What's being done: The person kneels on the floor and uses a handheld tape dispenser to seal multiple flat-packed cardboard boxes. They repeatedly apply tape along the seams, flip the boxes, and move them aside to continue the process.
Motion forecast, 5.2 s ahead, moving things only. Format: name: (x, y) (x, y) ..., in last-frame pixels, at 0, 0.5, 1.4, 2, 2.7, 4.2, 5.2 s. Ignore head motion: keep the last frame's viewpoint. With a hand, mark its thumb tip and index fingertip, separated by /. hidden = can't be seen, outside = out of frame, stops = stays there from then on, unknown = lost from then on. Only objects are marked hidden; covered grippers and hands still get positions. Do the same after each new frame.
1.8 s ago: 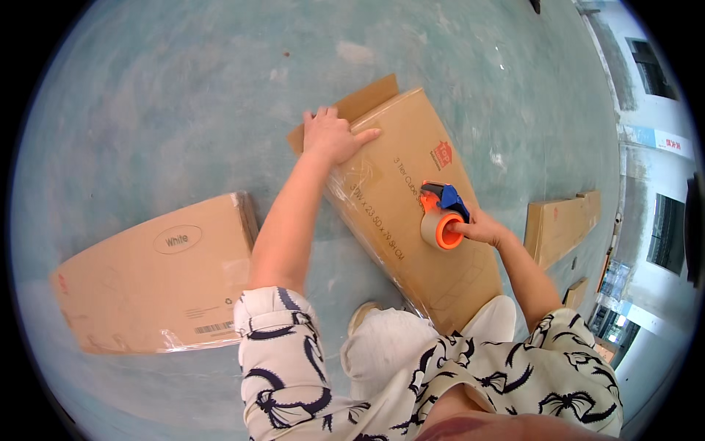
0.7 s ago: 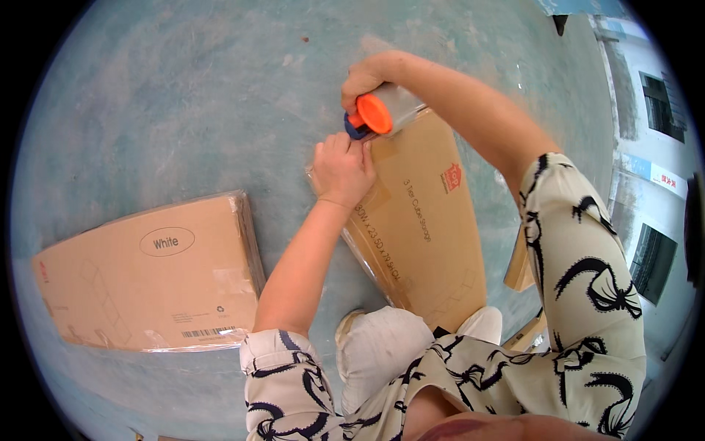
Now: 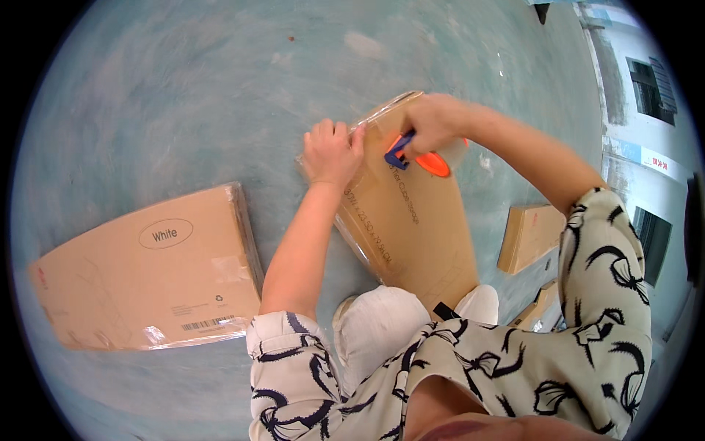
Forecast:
orange and blue tape dispenser: (419, 154) (470, 219) (470, 321) (462, 303) (478, 297) (486, 208) (404, 277)
long flat cardboard box: (405, 209) (405, 216) (438, 260) (416, 267) (412, 263) (368, 328) (288, 318)
left hand: (355, 128)/(344, 135) (382, 119)/(363, 107) (293, 117)/(264, 120) (237, 133)/(230, 132) (217, 166)/(193, 177) (219, 357)/(214, 346) (349, 314)/(319, 288)
right hand: (416, 156)/(416, 144) (462, 219)/(458, 213) (470, 326)/(466, 322) (462, 310)/(459, 301) (477, 305)/(473, 295) (495, 221)/(488, 210) (413, 290)/(408, 276)

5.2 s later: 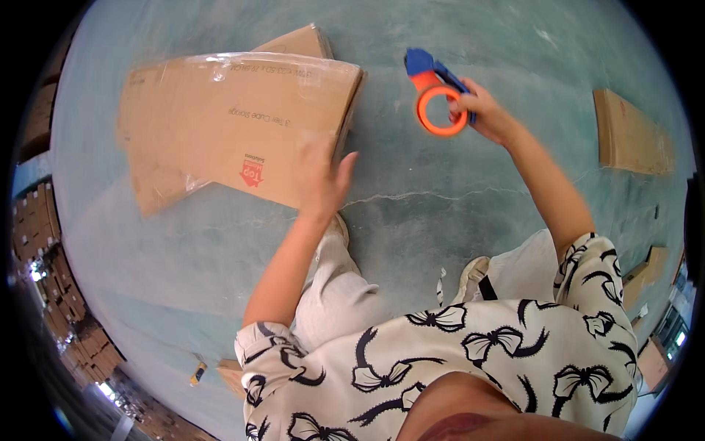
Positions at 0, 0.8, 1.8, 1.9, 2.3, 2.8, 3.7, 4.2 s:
orange and blue tape dispenser: (438, 95) (283, 103) outside (327, 4) (424, 114) (440, 47) (410, 83) (427, 113)
long flat cardboard box: (237, 127) (190, 115) (206, 74) (213, 66) (220, 70) (208, 72) (212, 61) (212, 61)
left hand: (366, 161)/(325, 133) (305, 143)/(266, 130) (326, 84)/(278, 47) (324, 84)/(281, 46) (313, 74)/(269, 41) (302, 75)/(263, 43) (373, 66)/(361, 57) (357, 61)/(350, 61)
right hand: (457, 111)/(447, 99) (298, 130)/(286, 94) outside outside (436, 92)/(418, 98) (466, 30)/(436, 34) (430, 54)/(405, 68) (446, 84)/(420, 97)

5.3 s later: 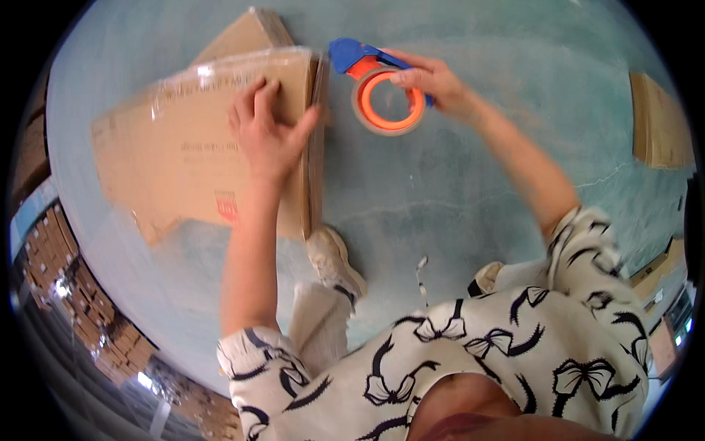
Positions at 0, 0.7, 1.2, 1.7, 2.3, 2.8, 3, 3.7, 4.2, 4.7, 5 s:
orange and blue tape dispenser: (380, 86) (324, 266) (386, 234) (430, 160) (362, 103) (348, 222) (412, 220) (594, 290) (627, 271) (645, 278) (670, 258)
long flat cardboard box: (204, 149) (212, 160) (211, 142) (205, 146) (219, 153) (223, 169) (215, 175) (157, 173) (204, 101) stops
left hand: (308, 109)/(279, 86) (301, 91)/(279, 77) (338, 219)/(342, 181) (304, 60)/(289, 38) (322, 142)/(298, 126) (324, 133)/(318, 110) (354, 129)/(321, 109) (273, 190)/(243, 138) (593, 93)/(582, 64) (619, 140)/(630, 126) (612, 145)/(621, 136)
right hand: (383, 76)/(369, 63) (331, 284)/(326, 247) (388, 217)/(374, 207) (437, 142)/(415, 139) (341, 99)/(331, 99) (362, 232)/(345, 210) (410, 240)/(392, 218) (593, 288)/(588, 273) (625, 271)/(622, 255) (639, 282)/(632, 270) (665, 267)/(658, 257)

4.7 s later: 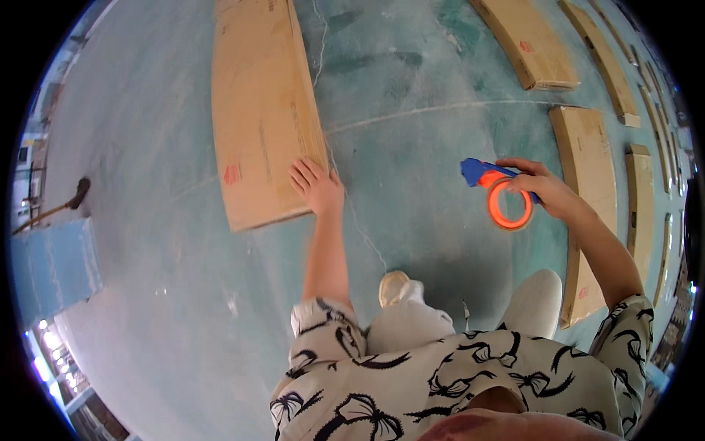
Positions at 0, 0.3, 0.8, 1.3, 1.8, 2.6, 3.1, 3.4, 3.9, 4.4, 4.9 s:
orange and blue tape dispenser: (501, 193) (459, 135) (262, 125) (255, 122) (255, 122) (255, 122) (255, 122) (255, 122) (255, 122) (255, 122) (268, 12)
long flat cardboard box: (264, 105) (264, 105) (264, 105) (254, 85) (258, 95) (264, 93) (264, 77) (263, 98) (277, 102) (272, 112) (268, 105)
left hand: (332, 169)/(304, 158) (342, 179)/(324, 165) (332, 193)/(323, 175) (323, 179)/(301, 171) (319, 175)/(295, 168) (303, 72)/(278, 69) (301, 77)/(283, 74) (300, 69)/(280, 69) (298, 64)/(282, 63) (307, 66)/(294, 61) (298, 61)/(283, 50)
right hand: (510, 186)/(496, 165) (479, 131)/(466, 111) (265, 132)/(267, 123) (272, 35)/(279, 44) (276, 39)/(292, 38) (283, 44)/(290, 44) (265, 8)/(256, 3) (253, 36)/(242, 32) (214, 91)/(211, 93) (250, 118)/(249, 119) (271, 14)/(259, 17)

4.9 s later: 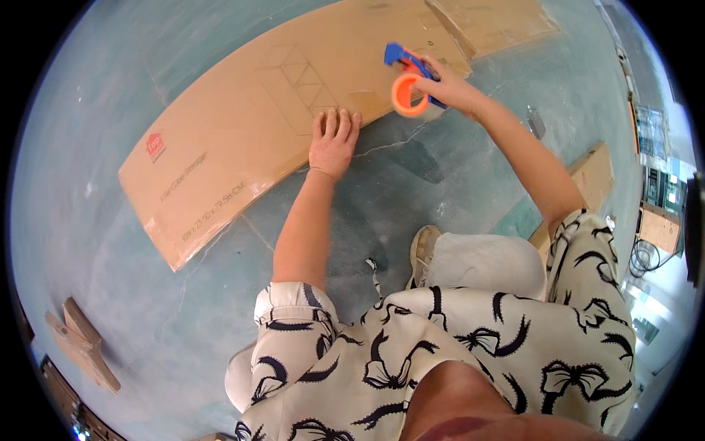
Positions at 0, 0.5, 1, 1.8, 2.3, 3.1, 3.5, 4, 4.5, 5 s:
orange and blue tape dispenser: (412, 82) (390, 113) (404, 135) (471, 89) (468, 100) (273, 181) (274, 189) (295, 203) (230, 266) (201, 247)
left hand: (348, 139)/(358, 115) (346, 137)/(356, 116) (363, 127)/(365, 101) (417, 94)/(420, 80) (434, 81)/(453, 62) (254, 211)/(239, 190) (251, 205)/(252, 189) (272, 192)/(274, 166) (221, 226)/(202, 211) (207, 243)/(199, 237)
right hand: (408, 88)/(409, 62) (389, 143)/(393, 110) (387, 138)/(394, 126) (464, 112)/(466, 89) (458, 102)/(459, 95) (274, 195)/(277, 158) (284, 217)/(292, 176) (287, 202)/(302, 183) (228, 258)/(242, 223) (208, 255)/(219, 220)

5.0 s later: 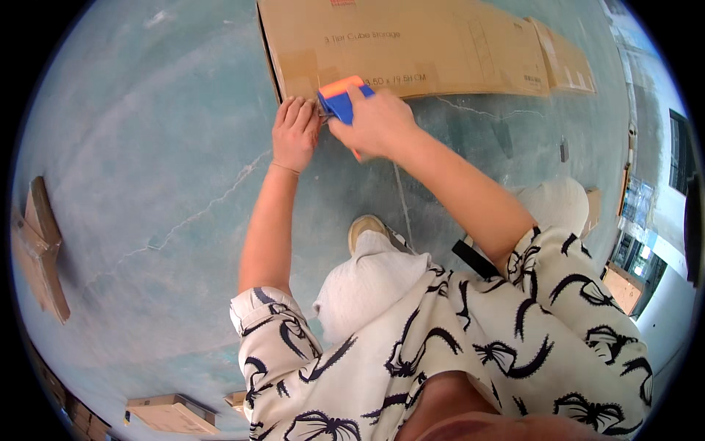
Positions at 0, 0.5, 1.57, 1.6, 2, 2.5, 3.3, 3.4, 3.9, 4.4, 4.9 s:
orange and blue tape dispenser: (347, 108) (366, 141) (440, 136) (438, 135) (445, 110) (412, 92) (553, 99) (548, 96) (523, 94) (505, 223) (514, 144)
long flat cardboard box: (408, 46) (408, 46) (408, 46) (408, 46) (408, 46) (408, 46) (408, 46) (408, 46) (408, 46) (353, 41) (328, 108)
left hand: (320, 119)/(319, 106) (338, 109)/(339, 78) (387, 127)/(398, 134) (391, 127)/(403, 134) (286, 129)/(282, 132) (279, 94)/(235, 109) (252, 68)/(205, 103) (249, 71)/(204, 103) (470, 80)/(480, 66) (489, 87)/(486, 81) (451, 206)/(443, 192)
right hand: (339, 125)/(361, 97) (352, 139)/(367, 128) (464, 157)/(440, 127) (465, 157)/(441, 127) (464, 129)/(445, 111) (412, 116)/(400, 104) (555, 117)/(551, 96) (550, 113)/(546, 92) (515, 109)/(519, 89) (499, 232)/(509, 218) (514, 165)/(517, 139)

